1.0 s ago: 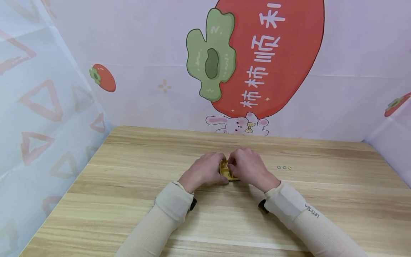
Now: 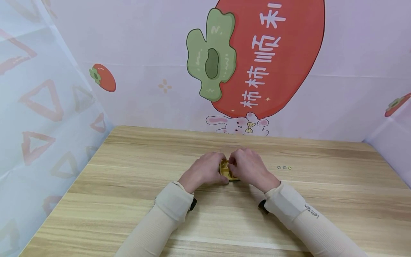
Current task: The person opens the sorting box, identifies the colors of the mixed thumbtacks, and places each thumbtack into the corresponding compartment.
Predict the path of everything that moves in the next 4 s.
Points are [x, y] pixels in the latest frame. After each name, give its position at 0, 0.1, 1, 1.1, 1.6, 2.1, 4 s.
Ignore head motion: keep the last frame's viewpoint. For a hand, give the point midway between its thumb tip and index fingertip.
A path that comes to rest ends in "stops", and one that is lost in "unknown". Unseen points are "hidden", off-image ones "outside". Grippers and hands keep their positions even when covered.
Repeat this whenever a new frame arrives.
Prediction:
right hand: [227, 166] [227, 166] [240, 167] [243, 166] [256, 162] [270, 161] [282, 170]

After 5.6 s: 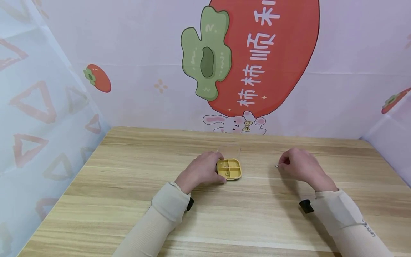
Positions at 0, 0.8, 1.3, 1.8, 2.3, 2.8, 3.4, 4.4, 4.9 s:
small dark ring-shaped tack: [279, 166] [264, 166] [248, 167] [239, 169] [236, 171] stops
right hand: [280, 168] [264, 167] [248, 168] [238, 170] [235, 172] [233, 173] [233, 173] [246, 171] [259, 166]

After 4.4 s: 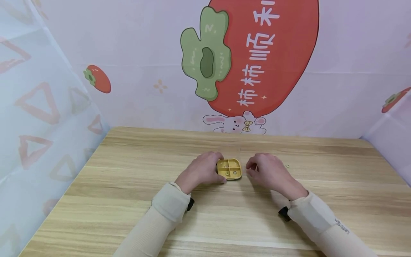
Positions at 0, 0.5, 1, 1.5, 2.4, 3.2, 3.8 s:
right hand: [246, 171] [259, 166] [268, 163] [274, 163] [275, 167] stops

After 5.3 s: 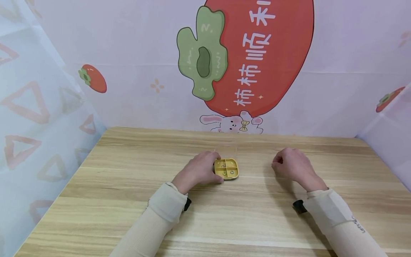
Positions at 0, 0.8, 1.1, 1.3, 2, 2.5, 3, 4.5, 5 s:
small dark ring-shaped tack: [272, 166] [265, 164] [256, 164] [249, 164] [237, 166] [233, 171] [232, 172] stops
right hand: [272, 166] [264, 165] [256, 166] [250, 165] [234, 168] [230, 172] [230, 172] [244, 171] [259, 169]

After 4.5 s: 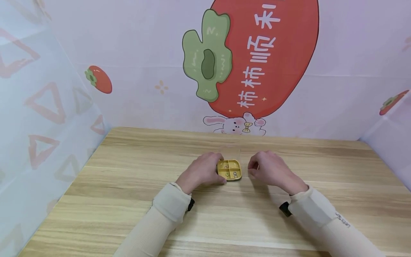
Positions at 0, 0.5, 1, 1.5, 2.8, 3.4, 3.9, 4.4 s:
right hand: [247, 172] [262, 171] [275, 166] [282, 164] [285, 169] stops

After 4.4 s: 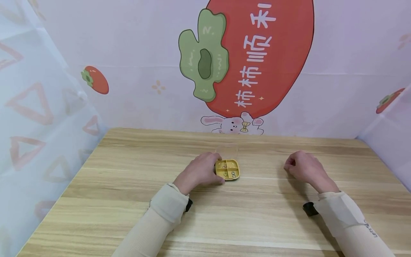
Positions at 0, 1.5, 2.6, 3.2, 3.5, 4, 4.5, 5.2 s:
small yellow-green ring-shaped tack: [284, 168] [266, 162] [229, 169] [224, 172] stops
right hand: [284, 169] [265, 164] [228, 172] [222, 174] [222, 174] [223, 174] [231, 171] [245, 163]

